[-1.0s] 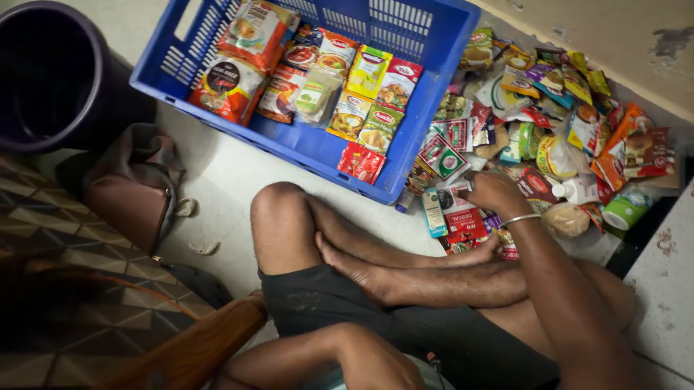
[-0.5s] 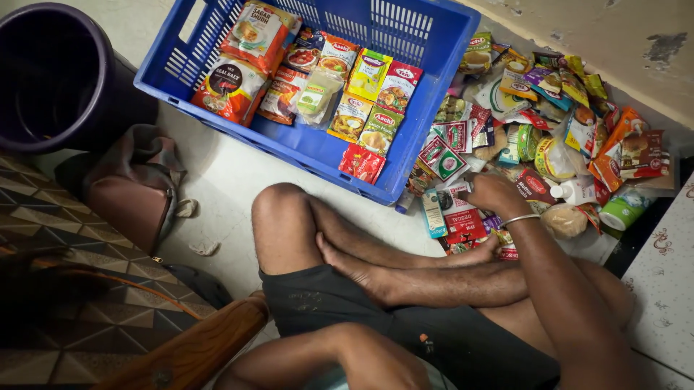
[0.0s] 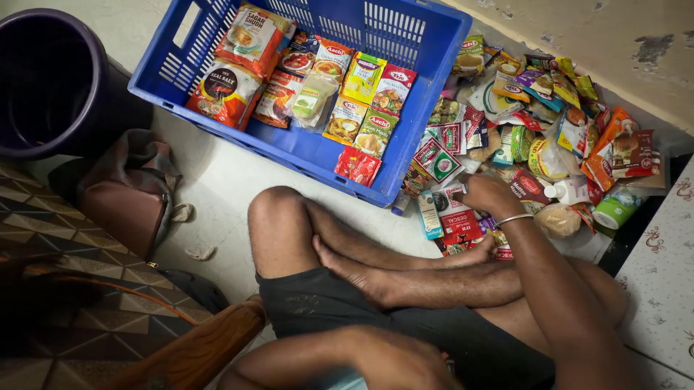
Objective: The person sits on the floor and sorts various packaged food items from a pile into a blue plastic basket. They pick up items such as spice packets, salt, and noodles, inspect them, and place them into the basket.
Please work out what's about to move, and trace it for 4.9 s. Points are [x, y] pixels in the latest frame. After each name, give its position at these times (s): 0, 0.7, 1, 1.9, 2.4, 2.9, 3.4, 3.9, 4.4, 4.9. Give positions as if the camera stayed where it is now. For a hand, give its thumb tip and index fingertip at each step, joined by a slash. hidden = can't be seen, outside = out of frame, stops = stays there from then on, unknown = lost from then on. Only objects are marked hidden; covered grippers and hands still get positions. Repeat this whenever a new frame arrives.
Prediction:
red and white descaler packet: [457, 214] [446, 213] [458, 208] [451, 188] [449, 191] [446, 191] [442, 206] stops
left hand: outside [392, 164]/[376, 156] stops
right hand: [454, 197]/[460, 179] [443, 205]/[459, 177] [460, 191]/[464, 174] [477, 178]/[484, 164] [462, 186]/[470, 178] [457, 184]/[461, 162] [464, 186]/[465, 185] [461, 170]/[464, 136] [459, 186]/[462, 163] [455, 183]/[468, 176]

